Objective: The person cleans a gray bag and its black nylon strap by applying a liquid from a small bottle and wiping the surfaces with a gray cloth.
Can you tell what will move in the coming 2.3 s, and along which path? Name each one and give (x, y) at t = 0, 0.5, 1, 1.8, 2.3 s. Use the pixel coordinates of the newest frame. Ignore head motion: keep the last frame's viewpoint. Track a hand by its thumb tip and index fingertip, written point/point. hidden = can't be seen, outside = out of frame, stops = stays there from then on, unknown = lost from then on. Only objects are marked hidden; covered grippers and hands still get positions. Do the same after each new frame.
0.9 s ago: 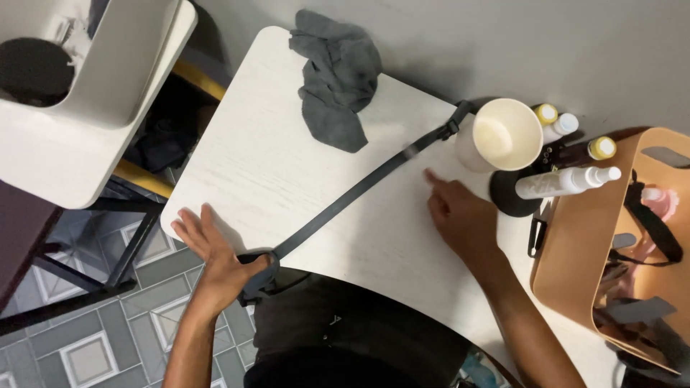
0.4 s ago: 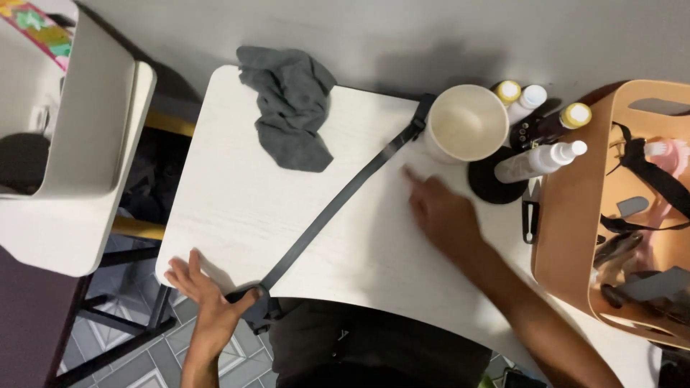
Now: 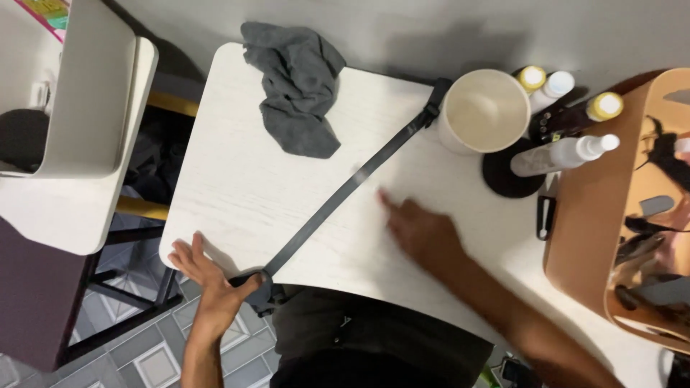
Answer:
small white toothbrush: (373, 186) (410, 153) (342, 222) (297, 259) (306, 258)
right hand: (398, 213)/(388, 188) (418, 191)/(410, 169) (370, 246)/(366, 232) (322, 286)/(308, 266) (331, 275)/(328, 266)

